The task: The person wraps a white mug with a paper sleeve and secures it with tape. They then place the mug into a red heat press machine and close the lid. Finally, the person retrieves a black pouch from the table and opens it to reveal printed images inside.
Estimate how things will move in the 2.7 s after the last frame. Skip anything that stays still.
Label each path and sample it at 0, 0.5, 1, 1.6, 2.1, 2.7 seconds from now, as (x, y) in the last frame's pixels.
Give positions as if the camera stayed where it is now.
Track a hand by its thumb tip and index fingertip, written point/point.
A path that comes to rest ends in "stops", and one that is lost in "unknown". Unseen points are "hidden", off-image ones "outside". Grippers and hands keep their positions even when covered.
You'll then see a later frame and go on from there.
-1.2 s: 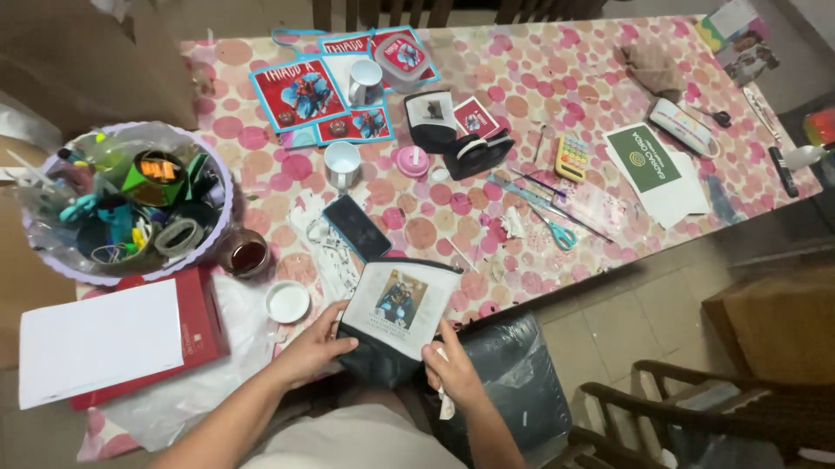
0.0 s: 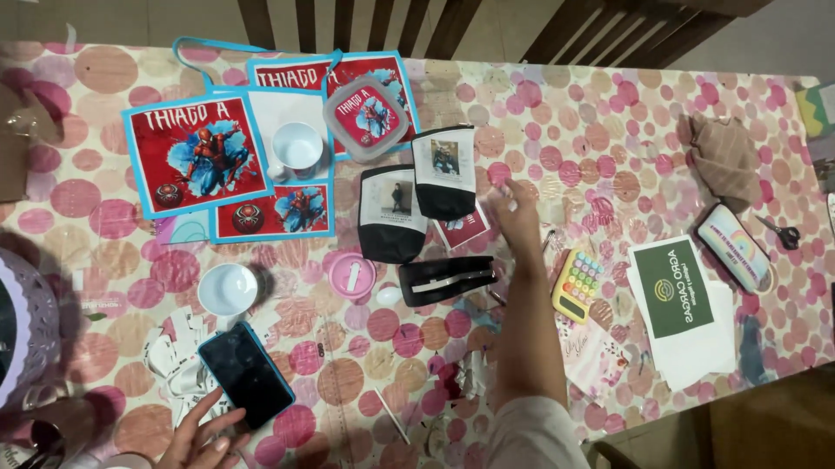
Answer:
crumpled white paper wad: (506, 194) (444, 309) (371, 445) outside outside outside
crumpled paper and tape scrap: (472, 374) (462, 367) (365, 455) hidden hidden hidden
left hand: (224, 444)/(217, 396) (257, 454)/(263, 403) outside/(308, 453) outside outside outside
right hand: (495, 204)/(504, 184) (447, 372)/(474, 347) (388, 409)/(381, 407) outside (426, 399)/(438, 391) (481, 358)/(491, 358)

